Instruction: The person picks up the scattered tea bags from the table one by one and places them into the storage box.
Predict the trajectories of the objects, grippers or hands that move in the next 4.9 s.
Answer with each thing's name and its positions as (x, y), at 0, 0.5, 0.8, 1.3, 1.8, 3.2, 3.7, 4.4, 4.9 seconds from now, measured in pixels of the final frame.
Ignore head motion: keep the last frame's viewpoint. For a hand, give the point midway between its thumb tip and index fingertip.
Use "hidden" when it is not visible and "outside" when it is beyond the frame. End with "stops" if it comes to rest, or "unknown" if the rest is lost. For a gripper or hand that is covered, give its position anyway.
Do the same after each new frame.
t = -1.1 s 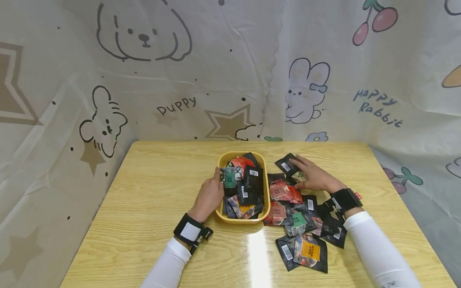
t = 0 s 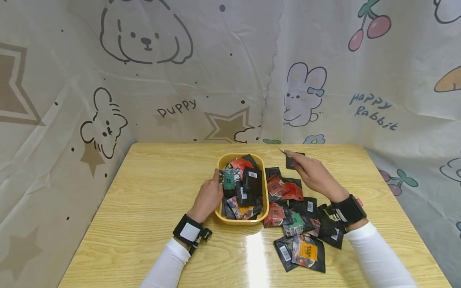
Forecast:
tea bag with pale yellow label: (287, 154) (238, 156) (239, 177) (251, 200) (251, 200) (251, 200) (251, 200) hidden hidden
black tea bag with barcode: (294, 161) (294, 161) (294, 161) (294, 161) (291, 158) (272, 144) (243, 159) (252, 198) (252, 198)
right hand: (281, 158) (238, 159) (228, 173) (258, 153) (281, 160) (267, 148) (242, 166) (255, 173) (284, 205)

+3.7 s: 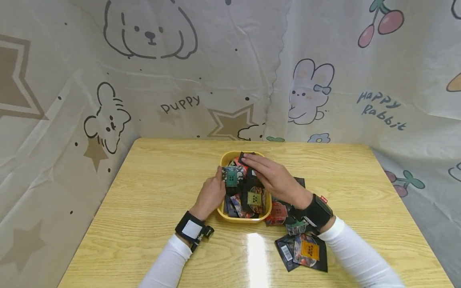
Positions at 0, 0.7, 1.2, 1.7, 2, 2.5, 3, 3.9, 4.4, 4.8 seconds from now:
black tea bag with barcode: (247, 158) (255, 200) stops
tea bag with green label: (297, 226) (297, 226) (297, 226) (297, 214) (303, 195) (302, 175) (265, 152) (254, 181) stops
right hand: (245, 164) (258, 172) (287, 204) (284, 206) (294, 193) (296, 176) (263, 157) (249, 173) (295, 183) (308, 215)

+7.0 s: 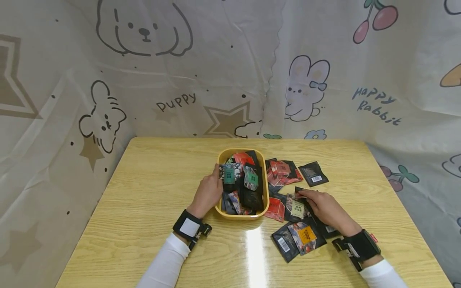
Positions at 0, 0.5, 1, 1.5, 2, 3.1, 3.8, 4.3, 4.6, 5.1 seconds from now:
black tea bag with barcode: (313, 174) (313, 174) (313, 174) (313, 174) hidden (311, 163) (256, 147) (249, 165) (262, 163) (262, 163)
tea bag with pinkish-red label: (303, 194) (291, 161) (242, 155) (234, 177) stops
right hand: (294, 193) (289, 163) (242, 155) (232, 174) (275, 160) (301, 160) (253, 148) (239, 166) (248, 164) (280, 171)

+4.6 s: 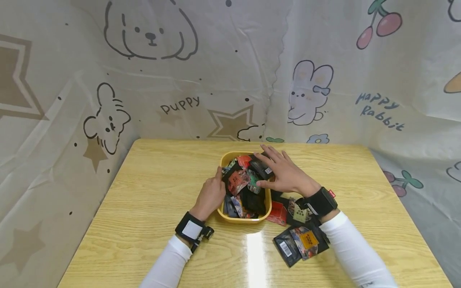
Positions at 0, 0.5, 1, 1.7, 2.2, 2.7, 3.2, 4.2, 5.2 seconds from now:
black tea bag with barcode: (262, 168) (262, 168) (262, 168) (262, 168) (262, 168) (262, 168) (262, 168) (262, 168) (254, 161)
black tea bag with barcode: (317, 207) (317, 207) (317, 209) (312, 196) (285, 154) (246, 148) (237, 175) (229, 191) (229, 191)
tea bag with red label: (286, 173) (286, 173) (286, 173) (286, 173) (286, 173) hidden hidden (284, 174) (268, 165)
right hand: (251, 167) (283, 175) (303, 210) (306, 194) (283, 159) (247, 151) (241, 171) (277, 174) (264, 162)

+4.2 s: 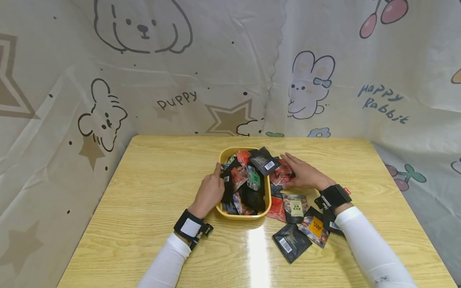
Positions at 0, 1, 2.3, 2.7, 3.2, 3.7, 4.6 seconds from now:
black tea bag with barcode: (264, 162) (253, 158) (230, 165) stops
tea bag with red label: (284, 170) (267, 161) (247, 169) (252, 169) stops
tea bag with pinkish-red label: (277, 181) (277, 181) (277, 181) (277, 181) (277, 181) (280, 176) (257, 156)
right hand: (276, 170) (263, 158) (242, 165) (264, 151) (271, 181) (271, 175) (251, 154)

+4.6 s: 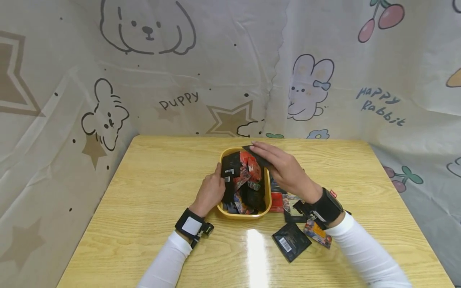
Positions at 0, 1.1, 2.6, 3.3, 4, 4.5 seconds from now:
tea bag with pinkish-red label: (258, 156) (256, 198) stops
tea bag with red label: hidden hidden (297, 167) (251, 154) (252, 166) (257, 168)
right hand: (252, 153) (263, 169) (289, 169) (245, 151) (240, 158) (266, 156)

